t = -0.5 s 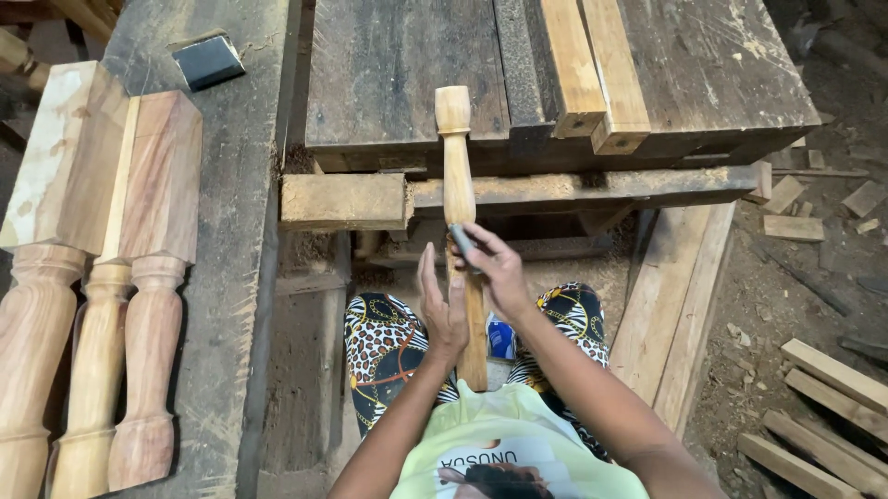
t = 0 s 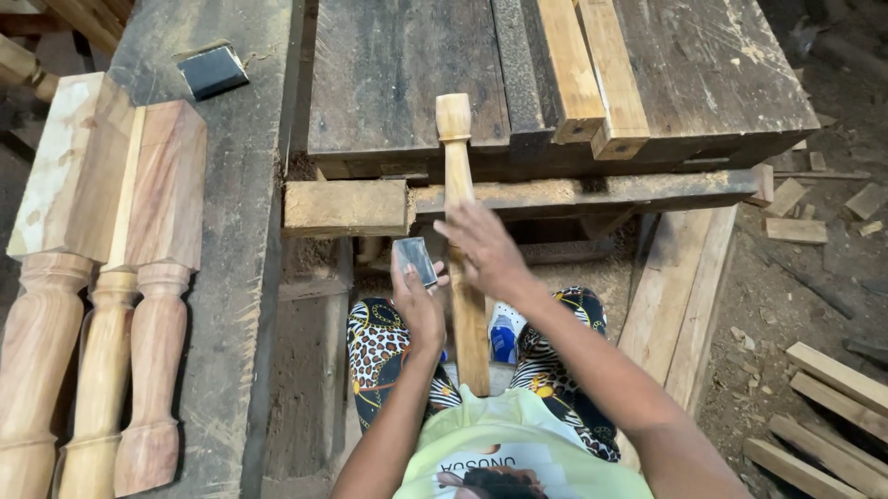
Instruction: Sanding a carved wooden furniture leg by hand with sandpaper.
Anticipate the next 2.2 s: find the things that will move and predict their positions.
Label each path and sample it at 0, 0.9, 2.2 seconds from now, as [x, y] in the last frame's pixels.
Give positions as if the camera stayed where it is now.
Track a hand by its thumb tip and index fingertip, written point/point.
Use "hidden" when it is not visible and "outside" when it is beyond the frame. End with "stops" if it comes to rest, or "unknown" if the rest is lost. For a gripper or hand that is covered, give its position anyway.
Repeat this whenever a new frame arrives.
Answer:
carved pale wooden furniture leg: [463, 245] [490, 134] [463, 171]
gray sandpaper block: [415, 262] [342, 285] [440, 268]
left hand: [409, 269]/[394, 244] [347, 290]/[314, 266] [447, 273]/[435, 241]
right hand: [460, 248]/[433, 220] [496, 116]/[485, 98] [474, 165]/[454, 204]

